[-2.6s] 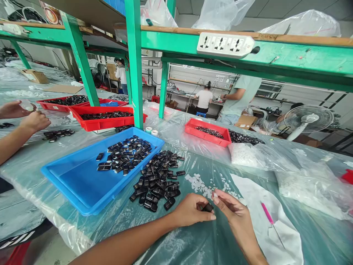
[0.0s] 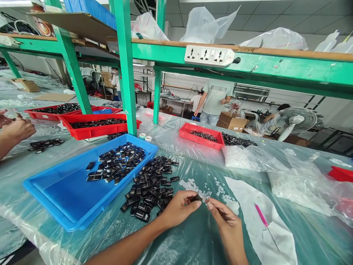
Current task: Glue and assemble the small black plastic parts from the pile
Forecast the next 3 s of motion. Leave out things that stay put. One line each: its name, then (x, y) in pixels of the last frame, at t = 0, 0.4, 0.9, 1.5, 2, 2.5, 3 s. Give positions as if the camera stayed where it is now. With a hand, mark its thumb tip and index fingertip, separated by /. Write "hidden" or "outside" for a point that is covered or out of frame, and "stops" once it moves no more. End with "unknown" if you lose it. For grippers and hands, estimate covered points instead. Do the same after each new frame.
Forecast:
small black plastic part: (196, 198) (198, 207) (197, 211) (200, 215) (200, 216) (201, 215) (198, 213)
tiny white plastic insert: (204, 200) (207, 207) (208, 212) (209, 216) (210, 217) (210, 215) (207, 213)
left hand: (203, 203)/(201, 208) (207, 212)/(208, 217) (208, 216)/(208, 223) (210, 219)/(204, 227) (212, 222)/(214, 228) (212, 221)/(214, 226) (211, 219)/(211, 227)
right hand: (209, 206)/(207, 200) (212, 210)/(208, 205) (212, 211)/(208, 209) (212, 214)/(209, 210) (212, 216)/(208, 209) (213, 213)/(208, 208) (211, 210)/(206, 206)

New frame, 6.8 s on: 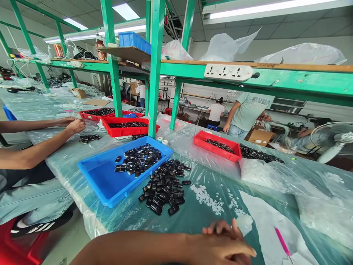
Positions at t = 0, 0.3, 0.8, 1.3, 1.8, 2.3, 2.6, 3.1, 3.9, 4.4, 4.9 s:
small black plastic part: hidden hidden hidden (195, 173) (198, 178) (205, 193) (205, 200) (209, 206) (209, 208) (210, 211) (210, 211)
translucent glue squeeze bottle: (244, 224) (244, 224) (244, 224) (244, 224) (244, 224) (242, 226) (239, 221) (243, 211) (253, 209) (255, 211) (250, 215)
left hand: outside/(259, 263) (216, 209)/(221, 202) (186, 176)/(186, 174) (198, 169)/(199, 172) (202, 172)/(201, 174) (210, 197)/(208, 194) (209, 204)/(208, 200) (211, 210)/(212, 205) (213, 213)/(214, 206) (213, 215)/(216, 208) (213, 217)/(215, 211)
right hand: (224, 217)/(212, 219) (223, 218)/(216, 214) (219, 218)/(209, 219) (219, 218)/(210, 220) (228, 218)/(222, 217) (240, 229)/(246, 222) (241, 228)/(246, 232) (241, 212)/(240, 207) (261, 211)/(249, 204) (266, 214)/(251, 212) (259, 215)/(250, 217)

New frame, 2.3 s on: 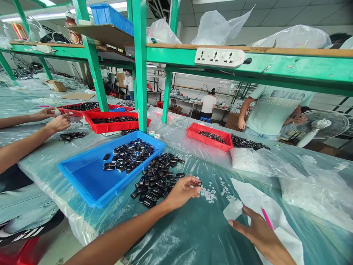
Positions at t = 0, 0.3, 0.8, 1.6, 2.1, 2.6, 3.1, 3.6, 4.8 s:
small black plastic part: (197, 185) (198, 191) (202, 196) (202, 198) (203, 201) (203, 201) (203, 200) (203, 198) (200, 201)
translucent glue squeeze bottle: (233, 211) (230, 207) (236, 198) (245, 195) (246, 196) (242, 200) (238, 198) (230, 201) (226, 207)
left hand: (202, 188)/(201, 185) (202, 195)/(201, 191) (204, 200)/(205, 195) (206, 203)/(207, 195) (206, 205)/(208, 198) (206, 206)/(208, 200) (207, 205)/(208, 199) (206, 204)/(207, 197) (203, 207)/(208, 200)
right hand: (231, 214)/(236, 207) (231, 213)/(236, 216) (232, 200)/(231, 195) (250, 196)/(239, 191) (254, 199)/(241, 198) (248, 200)/(240, 203) (246, 198)/(238, 203) (237, 199)/(229, 205) (228, 204)/(223, 202)

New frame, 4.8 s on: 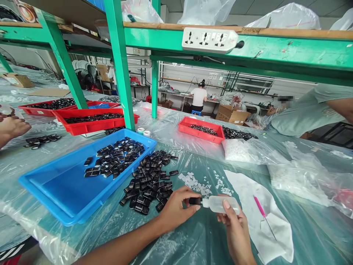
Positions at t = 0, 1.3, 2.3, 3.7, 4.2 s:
translucent glue squeeze bottle: (222, 205) (221, 209) (219, 209) (221, 210) (221, 213)
right hand: (224, 201)/(219, 199) (222, 205)/(222, 201) (220, 205)/(220, 201) (220, 206)/(221, 202) (218, 210)/(220, 205)

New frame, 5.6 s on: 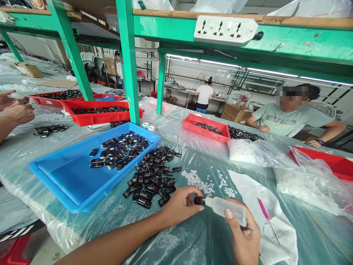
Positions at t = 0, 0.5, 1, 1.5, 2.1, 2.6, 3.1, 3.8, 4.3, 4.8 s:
small black plastic part: (199, 200) (198, 200) (198, 201) (198, 201) (197, 200) (197, 201) (197, 200) (199, 207) (201, 211) (202, 212)
translucent glue squeeze bottle: (227, 210) (226, 211) (226, 212) (227, 212) (230, 204) (230, 194) (230, 206) stops
pink-handled needle tool: (268, 217) (268, 217) (268, 217) (268, 217) (268, 217) (268, 217) (268, 217) (273, 202) (250, 210) (233, 214)
left hand: (204, 208)/(203, 200) (204, 208)/(202, 201) (204, 208)/(202, 202) (203, 207)/(202, 202) (203, 205)/(206, 201) (204, 207)/(205, 206) (203, 205)/(205, 207) (206, 214)/(209, 214) (208, 217)/(213, 215) (205, 214)/(213, 216)
right hand: (226, 206)/(227, 202) (223, 209)/(226, 203) (224, 208)/(226, 204) (227, 208)/(228, 204) (242, 201)/(231, 198) (229, 199)/(226, 190) (234, 216)/(229, 203) (273, 205)/(276, 206) (245, 214)/(244, 207) (230, 217)/(228, 213)

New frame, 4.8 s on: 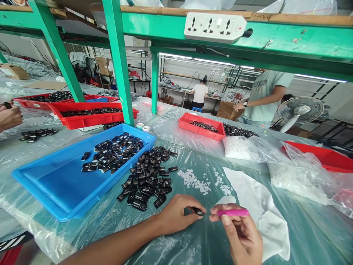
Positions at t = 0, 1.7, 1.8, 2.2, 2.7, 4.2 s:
small black plastic part: (198, 211) (195, 211) (196, 211) (198, 214) (206, 250) hidden
pink-handled needle tool: (227, 213) hidden (251, 192) (251, 207) stops
left hand: (200, 214)/(209, 215) (204, 222)/(207, 209) (204, 222)/(208, 212) (199, 217)/(210, 217) (210, 261)/(221, 257) unknown

